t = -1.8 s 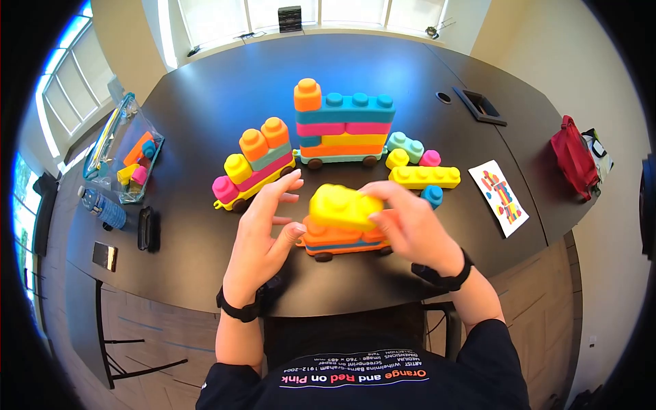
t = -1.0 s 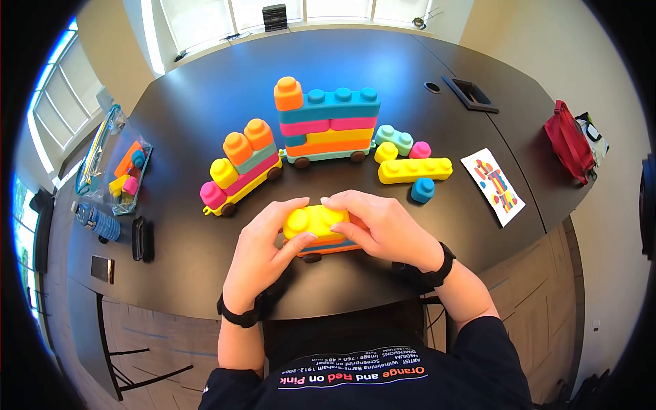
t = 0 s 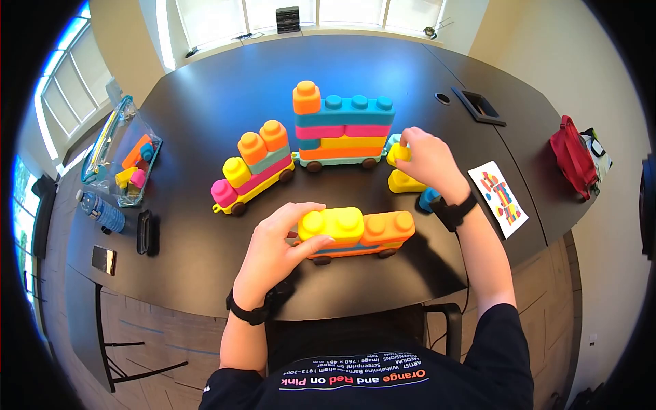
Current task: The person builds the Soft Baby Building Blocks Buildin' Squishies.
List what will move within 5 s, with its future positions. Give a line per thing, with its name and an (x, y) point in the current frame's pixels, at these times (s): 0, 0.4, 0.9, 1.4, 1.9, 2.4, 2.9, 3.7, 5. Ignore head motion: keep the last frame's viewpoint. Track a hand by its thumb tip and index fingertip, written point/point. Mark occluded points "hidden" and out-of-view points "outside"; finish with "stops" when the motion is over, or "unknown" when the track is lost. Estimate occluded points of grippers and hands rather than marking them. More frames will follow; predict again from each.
yellow one-stud block: (399, 155) (384, 214) (388, 222) (391, 226) stops
blue one-stud block: (428, 199) (428, 199) (428, 199) (428, 199) (425, 185) (410, 219) (413, 219) (412, 228) (412, 228)
long yellow four-stud block: (408, 181) (408, 181) (408, 181) (408, 181) (408, 181) (408, 181) (408, 181) (425, 179) (380, 213)
left hand: (327, 236)/(321, 204) (330, 235)/(322, 204) (332, 235)/(324, 204) (331, 235)/(323, 203) (331, 234)/(323, 204) (331, 234)/(323, 204) (330, 235)/(324, 204) (332, 234)/(324, 203) (324, 219)/(315, 191)
right hand: (399, 155)/(407, 142) (387, 218)/(383, 196) (380, 230)/(378, 205) (426, 180)/(426, 162) (430, 192)/(436, 178) (409, 228)/(408, 203) (406, 227)/(407, 201) (450, 177)/(453, 170) (412, 211)/(418, 191)

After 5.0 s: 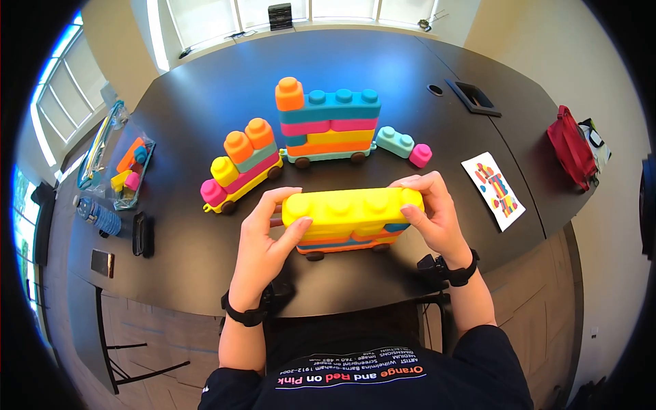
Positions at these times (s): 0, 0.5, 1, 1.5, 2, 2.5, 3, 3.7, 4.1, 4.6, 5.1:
yellow two-stud block: (324, 232) (324, 232) (324, 232) (324, 232) (324, 232) (324, 232) (324, 232) (324, 232) (324, 232) (322, 224) (413, 143)
yellow one-stud block: (369, 229) (369, 229) (369, 229) (369, 229) (369, 229) (369, 229) (369, 229) (369, 229) (369, 229) (365, 226) (450, 163)
blue one-stud block: (396, 227) (396, 227) (396, 227) (396, 227) (396, 227) (396, 227) (396, 227) (396, 227) (396, 227) (396, 221) (472, 174)
long yellow four-stud block: (353, 209) (355, 208) (350, 209) (344, 206) (344, 214) (345, 215) (343, 216) (344, 217) (345, 219) (352, 215) (444, 147)
mint two-stud block: (395, 141) (395, 141) (394, 142) (423, 97) (349, 190) (351, 188) (352, 189) (352, 189) (352, 189) (361, 188) (465, 127)
pink one-stud block: (420, 155) (420, 155) (420, 155) (420, 155) (420, 155) (420, 155) (419, 156) (418, 157) (408, 187) (416, 187) (499, 150)
block wagon with orange base: (347, 244) (346, 244) (345, 244) (343, 242) (342, 240) (342, 239) (341, 240) (341, 240) (342, 242) (345, 237) (419, 174)
left hand: (307, 216)/(298, 188) (308, 216)/(295, 188) (314, 220)/(299, 188) (309, 218)/(294, 186) (310, 217)/(295, 187) (309, 217)/(294, 186) (309, 216)/(293, 185) (309, 217)/(294, 185) (310, 217)/(294, 184) (308, 232)/(296, 204) (228, 178)/(210, 137)
right hand: (398, 205)/(404, 184) (412, 192)/(404, 181) (404, 142)/(411, 133) (443, 99)/(443, 93) (371, 194)/(364, 164) (370, 190)/(366, 165) (397, 160)/(386, 138) (423, 162)/(419, 132) (405, 207)/(403, 167) (381, 230)/(375, 191) (454, 178)/(460, 152)

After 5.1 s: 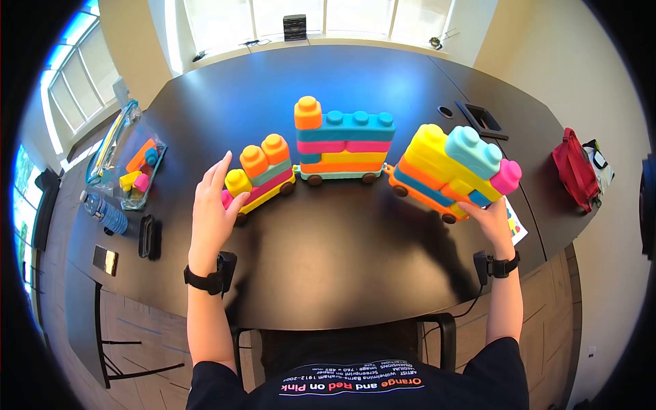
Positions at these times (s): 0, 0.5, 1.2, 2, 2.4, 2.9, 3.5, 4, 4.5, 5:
yellow one-stud block: (458, 189) (444, 179) stops
blue one-stud block: (479, 199) (464, 187) (460, 195) stops
long yellow four-stud block: (453, 172) (439, 162) stops
mint two-stud block: (474, 153) (450, 143) stops
pink one-stud block: (505, 176) (483, 163) (480, 172) stops
left hand: (242, 190)/(227, 149) (242, 197)/(234, 165) (242, 201)/(232, 170) (68, 349)/(60, 341) (81, 361)/(75, 366) (82, 352)/(73, 356) (83, 348)/(72, 352) unknown
right hand: (460, 202)/(468, 177) (450, 189)/(457, 173) (445, 202)/(451, 182) (601, 290)/(603, 282) (598, 298)/(601, 290) (596, 294)/(600, 289) (595, 290)/(599, 285) (594, 290)/(599, 282) unknown

